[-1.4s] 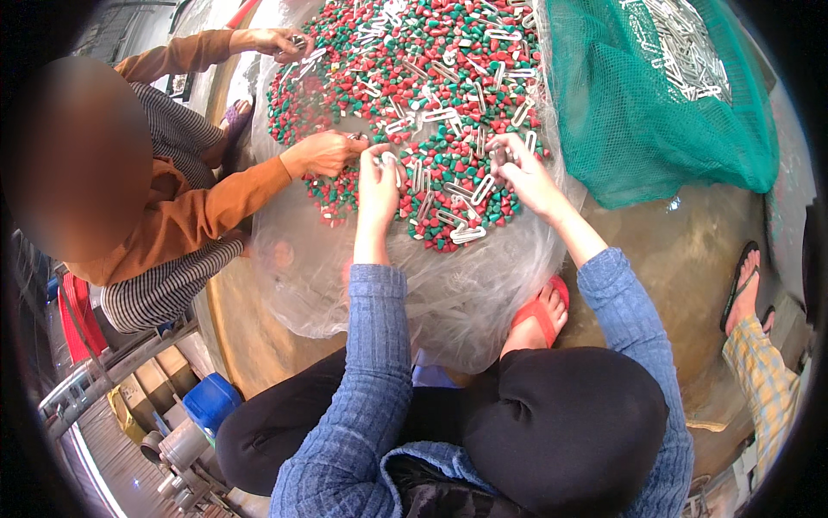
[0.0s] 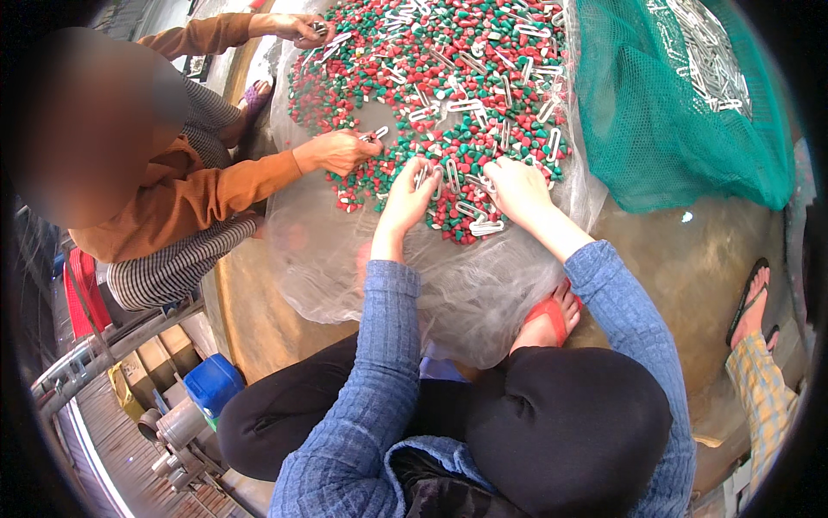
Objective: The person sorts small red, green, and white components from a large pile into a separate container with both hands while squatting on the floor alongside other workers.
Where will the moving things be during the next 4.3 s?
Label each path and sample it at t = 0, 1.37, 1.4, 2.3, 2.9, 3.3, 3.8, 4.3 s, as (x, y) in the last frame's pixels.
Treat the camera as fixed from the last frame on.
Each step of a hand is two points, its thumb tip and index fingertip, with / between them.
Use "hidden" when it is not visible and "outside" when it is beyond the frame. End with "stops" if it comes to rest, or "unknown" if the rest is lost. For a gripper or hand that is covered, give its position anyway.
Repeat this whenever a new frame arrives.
bunch of silver metal loops: (492, 184) (544, 164) (543, 162) (536, 176) hidden hidden hidden hidden
bunch of silver metal loops: (423, 179) (490, 216) (490, 216) hidden hidden hidden hidden hidden
bunch of silver metal loops: hidden hidden hidden hidden hidden (487, 198) (485, 196) (442, 192)
left hand: (441, 176)/(436, 166) (488, 238)/(481, 217) (488, 236)/(481, 216) (499, 164)/(504, 147) (495, 218)/(489, 208) (483, 203)/(481, 185) (479, 201)/(479, 187) (448, 169)/(459, 161)
right hand: (490, 185)/(494, 174) (540, 139)/(530, 132) (544, 136)/(530, 132) (563, 135)/(537, 132) (604, 97)/(606, 79) (530, 184)/(517, 162) (526, 179)/(521, 162) (541, 163)/(532, 145)

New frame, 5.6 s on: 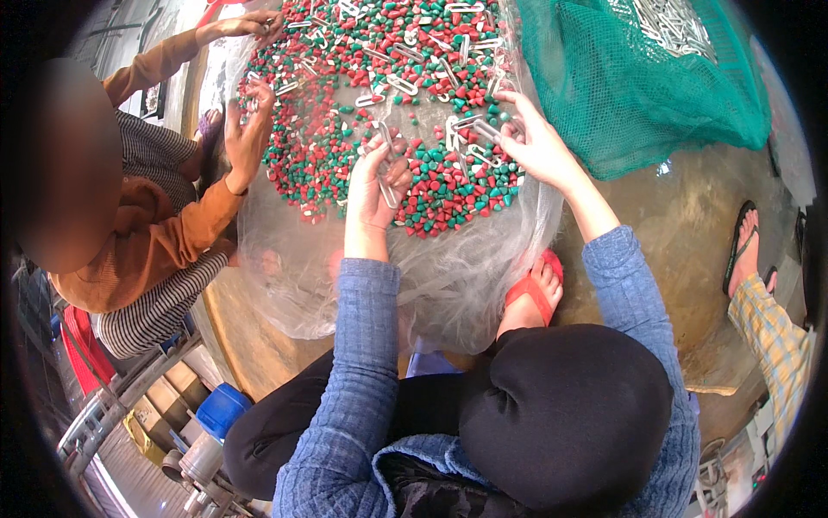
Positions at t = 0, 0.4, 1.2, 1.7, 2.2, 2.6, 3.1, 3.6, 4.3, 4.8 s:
bunch of silver metal loops: (387, 181) (430, 164) hidden hidden hidden hidden hidden hidden hidden hidden
bunch of silver metal loops: (488, 131) (490, 157) hidden hidden hidden hidden hidden hidden hidden hidden
bunch of silver metal loops: hidden hidden hidden hidden (438, 145) (455, 154) (393, 182) (401, 182) (448, 174) (465, 149)
bunch of silver metal loops: hidden hidden hidden hidden (506, 113) (496, 157) (502, 147) (510, 137) (497, 174) (498, 148)
left hand: (382, 142)/(391, 133) (389, 136)/(429, 135) (475, 115)/(468, 99) (387, 155)/(383, 149) (446, 146)/(445, 143) (447, 145)/(438, 134) (406, 189)/(402, 184) (413, 191)/(392, 179) (455, 180)/(438, 165) (458, 152)/(455, 132)
right hand: (498, 140)/(493, 110) (491, 129)/(475, 131) (703, 32)/(714, 10) (489, 153)/(490, 143) (500, 124)/(505, 119) (505, 165)/(494, 144) (499, 162)/(490, 147) (504, 142)/(510, 134) (504, 173)/(503, 159) (507, 126)/(486, 126)

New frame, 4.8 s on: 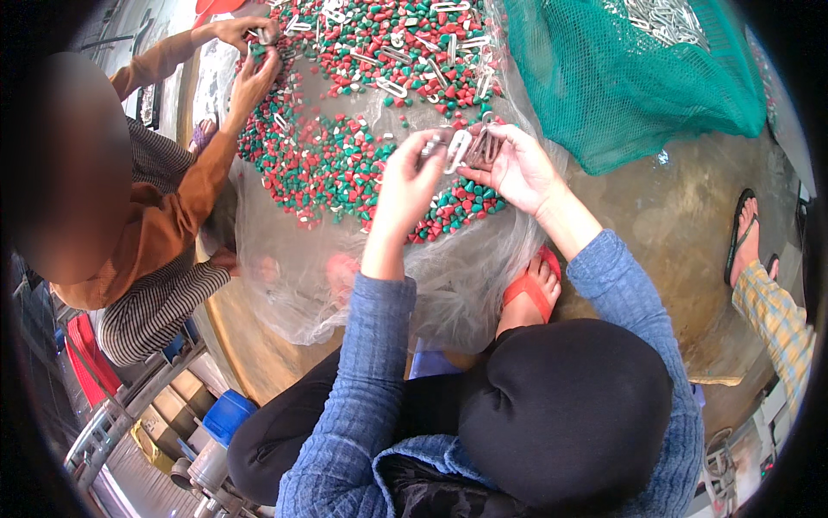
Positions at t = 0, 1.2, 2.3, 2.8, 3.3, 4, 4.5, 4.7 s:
bunch of silver metal loops: hidden hidden (446, 150) (447, 156) (460, 158) (470, 138) (469, 140) (476, 137)
bunch of silver metal loops: hidden hidden (400, 165) (358, 156) (363, 158) (416, 155) (427, 141) (445, 144)
left hand: (446, 152)/(443, 132) (370, 96)/(363, 86) (421, 171)/(400, 165) (364, 152)/(364, 141) (376, 151)/(377, 147) (430, 163)/(427, 165) (432, 152)/(432, 155) (449, 151)/(447, 154)
right hand: (495, 123)/(474, 124) (454, 83)/(454, 48) (451, 166)/(452, 139) (449, 157)/(458, 138) (448, 154)/(451, 152) (469, 131)/(468, 127) (465, 142)/(467, 140) (467, 141)/(473, 142)

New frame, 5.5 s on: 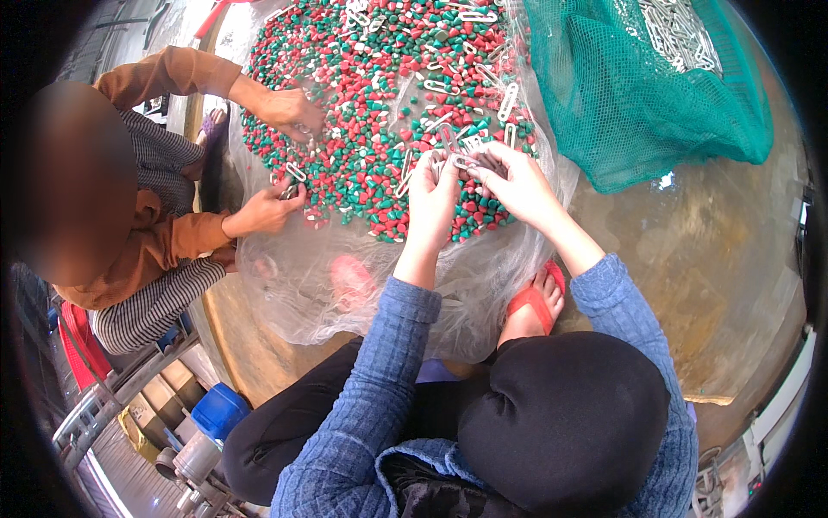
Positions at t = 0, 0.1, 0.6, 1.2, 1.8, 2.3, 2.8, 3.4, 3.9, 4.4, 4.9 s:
bunch of silver metal loops: (474, 162) (477, 158) (475, 161) (497, 166) (466, 161) (468, 149) (490, 162) (522, 141) hidden hidden hidden
bunch of silver metal loops: (440, 163) (444, 155) (457, 164) (466, 152) (447, 180) (382, 171) (391, 155) hidden hidden hidden hidden
bunch of silver metal loops: hidden hidden hidden hidden hidden hidden hidden hidden hidden (508, 99) (521, 133)
bunch of silver metal loops: hidden hidden hidden hidden hidden hidden hidden hidden hidden (484, 71) (396, 128)
left hand: (454, 158)/(457, 158) (453, 156)/(456, 157) (470, 168)/(470, 165) (470, 166)/(469, 165) (459, 189)/(455, 178) (394, 176)/(387, 168) (404, 150)/(403, 152) (466, 147)/(461, 118) (454, 111)/(446, 107) (488, 79)/(479, 62) (397, 137)/(393, 136)
right hand: (474, 167)/(471, 155) (477, 171)/(473, 160) (483, 176)/(479, 162) (488, 173)/(483, 169) (477, 155)/(466, 156) (464, 159)/(480, 144) (486, 146)/(472, 148) (558, 112)/(529, 105) (514, 72)/(511, 48) (511, 107)/(527, 90) (514, 129)/(533, 111)

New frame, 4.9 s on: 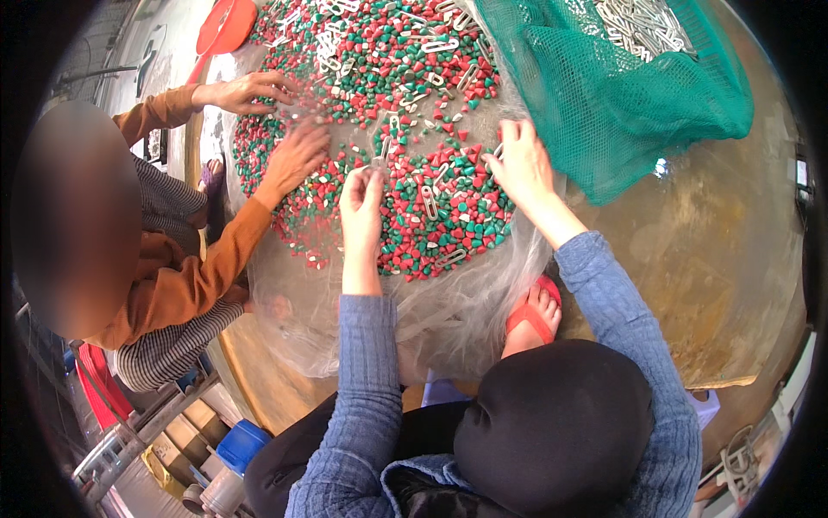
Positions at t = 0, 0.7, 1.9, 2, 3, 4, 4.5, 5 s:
bunch of silver metal loops: (497, 153) (498, 180) (488, 171) (485, 172) hidden hidden hidden hidden
bunch of silver metal loops: (376, 166) (412, 159) (416, 196) (425, 195) hidden hidden hidden hidden
silver metal loop: hidden hidden hidden hidden (445, 179) (447, 167) (451, 155) (458, 141)
left hand: (378, 175)/(375, 174) (423, 156)/(420, 155) (436, 197)/(431, 199) (443, 199)/(436, 199) (415, 194)/(408, 184) (439, 174)/(437, 153) (440, 159)/(439, 146) (448, 138)/(451, 132)
right hand: (489, 150)/(504, 129) (514, 184)/(502, 169) (486, 161)/(475, 155) (485, 160)/(473, 155) (470, 178)/(464, 161) (484, 147)/(476, 145) (503, 138)/(491, 132) (497, 134)/(485, 128)

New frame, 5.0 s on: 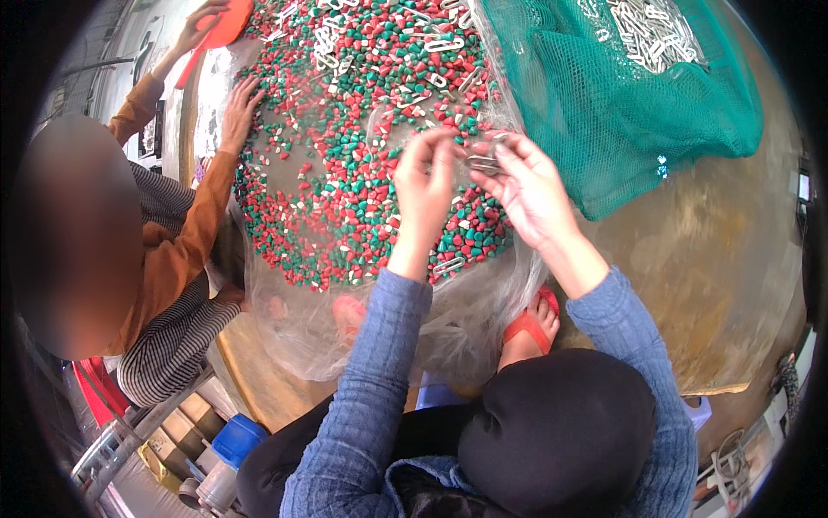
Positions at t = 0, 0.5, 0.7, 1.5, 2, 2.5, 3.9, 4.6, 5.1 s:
bunch of silver metal loops: hidden hidden hidden hidden hidden hidden (380, 188) (382, 211) (478, 167)
left hand: (450, 143)/(453, 136) (446, 30)/(446, 11) (478, 31)/outside (378, 187)/(375, 187) (394, 182)/(391, 172) (474, 194)/(469, 184) (378, 191)/(370, 179) (390, 214)/(378, 206) (511, 206)/(498, 171)
right hand: (502, 141)/(489, 133) (485, 92)/(478, 64) (484, 64)/(486, 54) (503, 119)/(494, 120) (480, 183)/(480, 166) (492, 137)/(486, 121) (487, 181)/(497, 170) (421, 172)/(429, 162) (486, 153)/(466, 155)

